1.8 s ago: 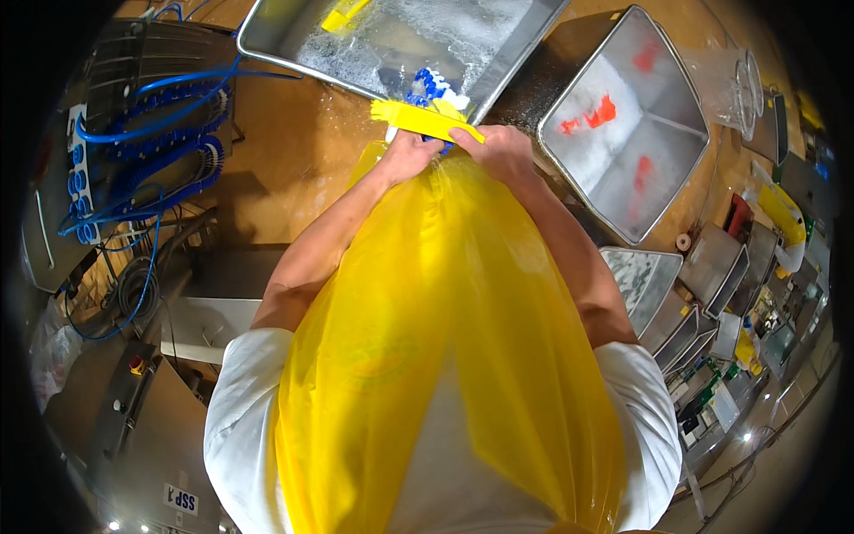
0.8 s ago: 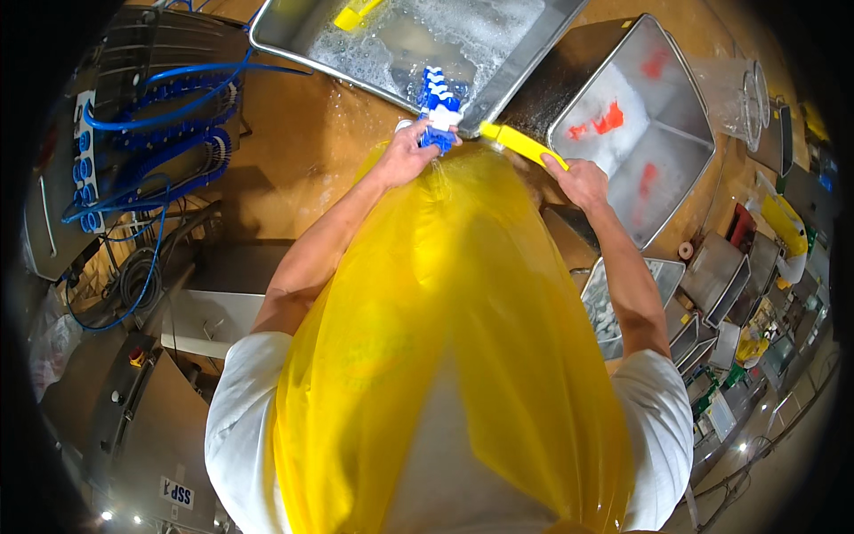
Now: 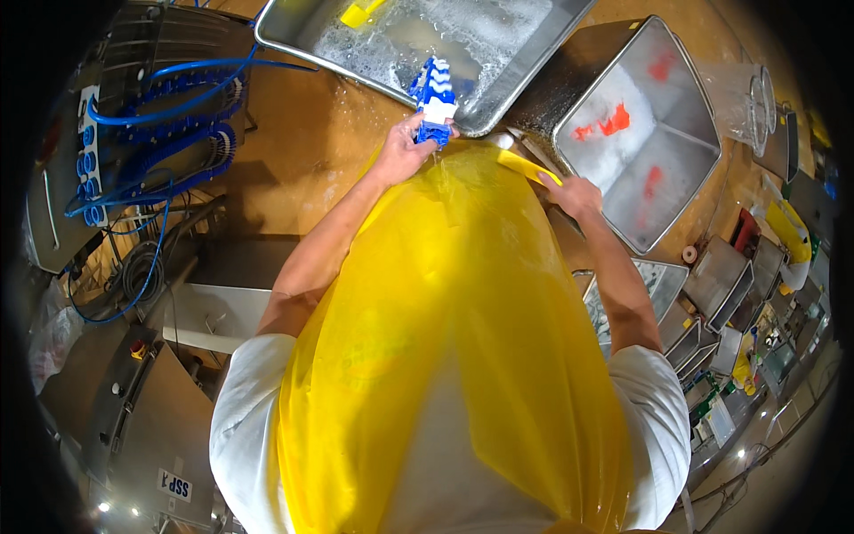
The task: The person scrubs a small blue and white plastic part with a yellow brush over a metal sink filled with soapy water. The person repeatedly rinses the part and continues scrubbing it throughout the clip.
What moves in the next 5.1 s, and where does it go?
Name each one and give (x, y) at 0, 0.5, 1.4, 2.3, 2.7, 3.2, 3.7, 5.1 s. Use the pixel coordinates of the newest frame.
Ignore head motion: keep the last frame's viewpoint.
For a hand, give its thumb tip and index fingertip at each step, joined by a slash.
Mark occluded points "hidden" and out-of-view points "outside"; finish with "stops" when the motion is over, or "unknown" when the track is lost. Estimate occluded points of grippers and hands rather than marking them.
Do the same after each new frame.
yellow scrub brush: (531, 170) (460, 139) (461, 138) (490, 135) (445, 121) (442, 119) (507, 100) (479, 113)
blue and white plastic chain part: (435, 104) (449, 103) (461, 109) (439, 96) (447, 99) (451, 102) (463, 115) (445, 158)
left hand: (439, 141)/(450, 122) (447, 145)/(456, 127) (453, 148)/(462, 140) (447, 134)/(451, 124) (448, 130)/(454, 122) (454, 138)/(460, 131) (450, 116)/(462, 119) (438, 167)/(434, 165)
right hand: (540, 173)/(558, 191) (492, 156)/(510, 169) (492, 150)/(509, 167) (506, 153)/(519, 170) (484, 127)/(501, 150) (474, 143)/(491, 147) (469, 133)/(478, 137) (464, 178)/(476, 167)

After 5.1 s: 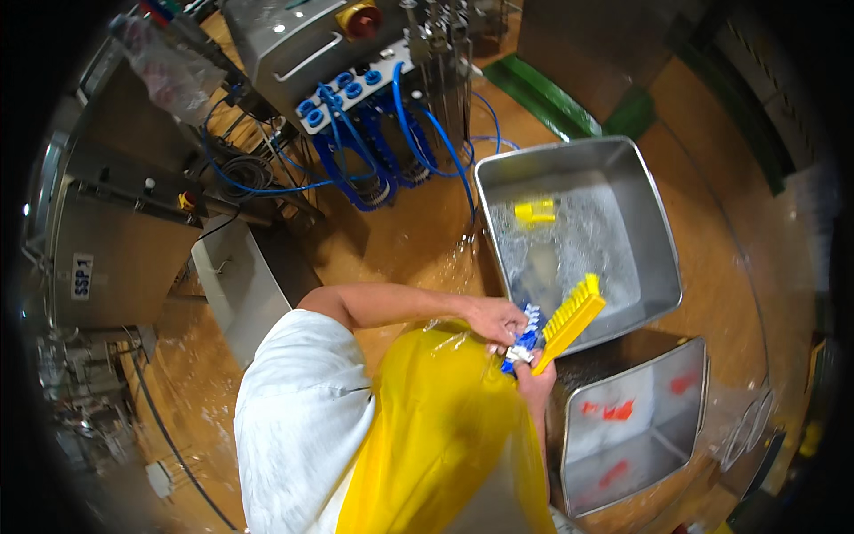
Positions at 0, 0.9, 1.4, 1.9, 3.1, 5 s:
yellow scrub brush: (563, 331) (598, 332) (608, 309) (590, 297) (602, 314) (608, 316)
blue and white plastic chain part: (523, 343) (547, 330) (553, 296) (535, 295) (546, 318) (556, 312)
small dark green scouring pad: hidden hidden hidden (515, 174) (529, 310) hidden
left hand: (517, 345)/(515, 342) (346, 9)/(338, 5) unknown
right hand: (522, 364)/(535, 363) (559, 350)/(574, 355) (559, 319)/(571, 322) (524, 318)/(540, 324) (539, 342)/(556, 344) (564, 333)/(572, 328)

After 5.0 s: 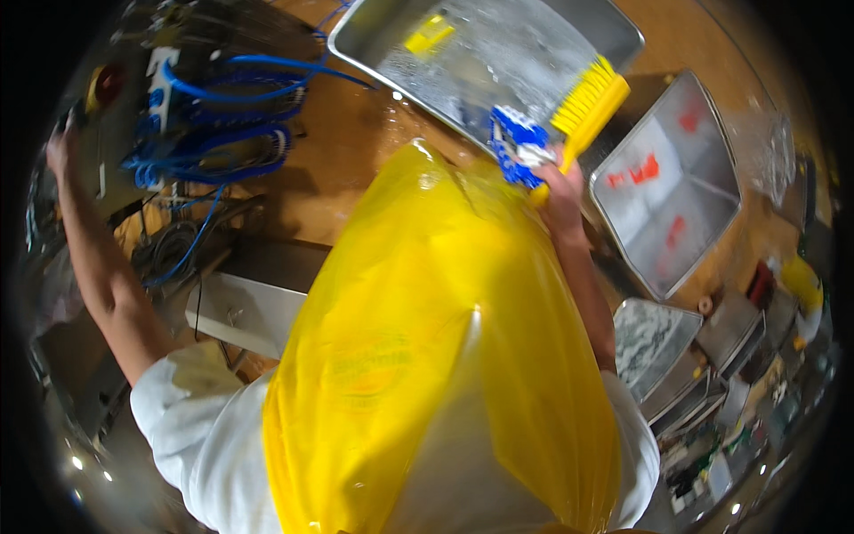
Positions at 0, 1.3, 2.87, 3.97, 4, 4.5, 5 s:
yellow scrub brush: (582, 125) (523, 131) (546, 103) (568, 189) (561, 182) (516, 146) (509, 145)
blue and white plastic chain part: (522, 146) (507, 154) (462, 118) (491, 131) (492, 133) (503, 124) (502, 120)
right hand: (542, 164)/(549, 155) (553, 162)/(557, 179) (541, 109)/(545, 109) (574, 204)/(584, 211) (564, 197)/(574, 204) (537, 173)/(545, 179) (524, 168)/(530, 171)

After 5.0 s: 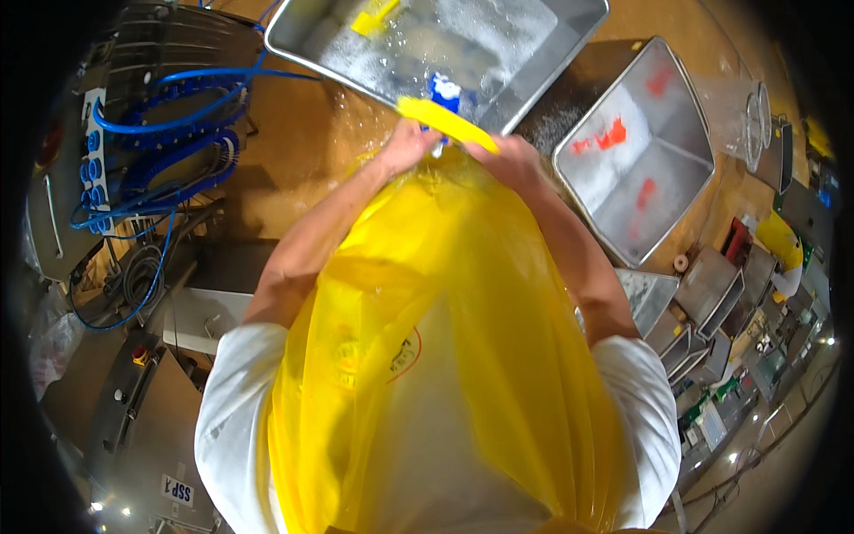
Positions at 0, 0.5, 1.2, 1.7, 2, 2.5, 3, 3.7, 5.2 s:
yellow scrub brush: (454, 125) (512, 148) (478, 129) (517, 157) (472, 123) (524, 167) (519, 156) (492, 151) (464, 134)
right hand: (473, 149)/(481, 150) (511, 168)/(520, 167) (495, 156)/(510, 157) (521, 168)/(533, 174) (498, 159)/(509, 166) (519, 174)/(536, 183) (522, 174)/(537, 185) (502, 172)/(521, 179) (496, 162)/(507, 167)

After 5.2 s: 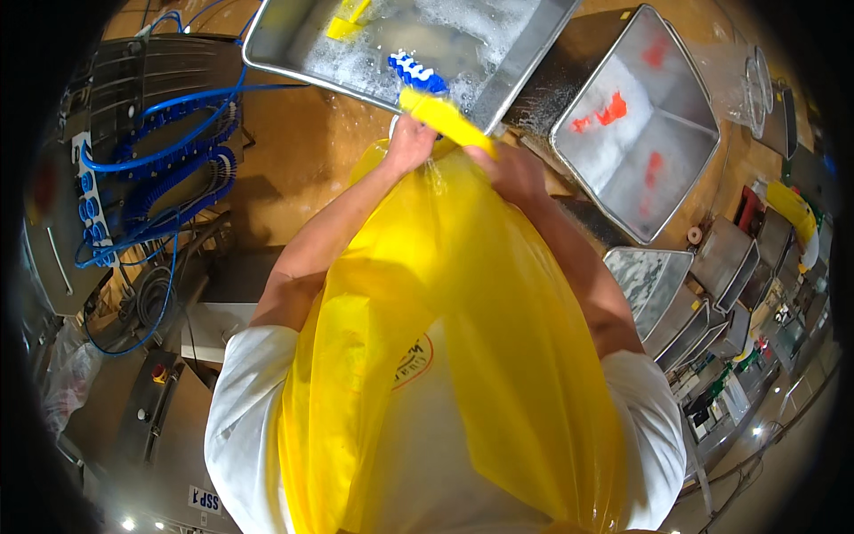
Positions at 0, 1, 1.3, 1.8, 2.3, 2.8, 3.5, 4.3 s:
yellow scrub brush: (454, 124) (470, 121) (446, 124) (472, 132) (513, 150) (515, 134) (505, 148) (493, 146)
blue and white plastic chain part: (420, 79) (442, 94) (442, 96) (438, 94) (431, 102) (435, 103) (443, 113) (443, 109)
left hand: (438, 124)/(444, 115) (444, 130)/(450, 126) (449, 145)/(458, 133) (441, 135)/(451, 124) (432, 141)/(443, 130) (436, 139)/(448, 132) (444, 142)/(454, 129) (443, 133)/(452, 126)
right hand: (489, 149)/(503, 153) (491, 143)/(514, 152) (480, 136)/(496, 150) (495, 157)/(518, 165) (515, 163)/(535, 171) (521, 155)/(530, 158) (513, 161)/(527, 163) (503, 164)/(521, 168)

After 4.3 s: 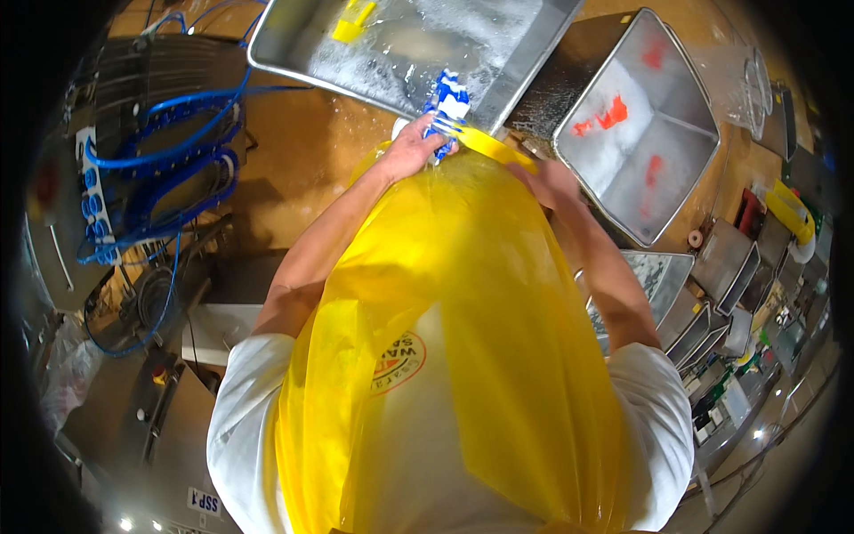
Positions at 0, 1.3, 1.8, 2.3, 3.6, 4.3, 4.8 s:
yellow scrub brush: (496, 150) (521, 168) (543, 172) (531, 161) (512, 149) (437, 127) (490, 140)
blue and white plastic chain part: (447, 112) (440, 107) (439, 120) (437, 107) (434, 107) (434, 94) (434, 106)
right hand: (506, 167)/(524, 171) (523, 183)/(546, 191) (549, 180)/(567, 196) (532, 173)/(559, 185) (519, 163)/(542, 170) (471, 150)/(490, 151) (497, 151)/(518, 163)

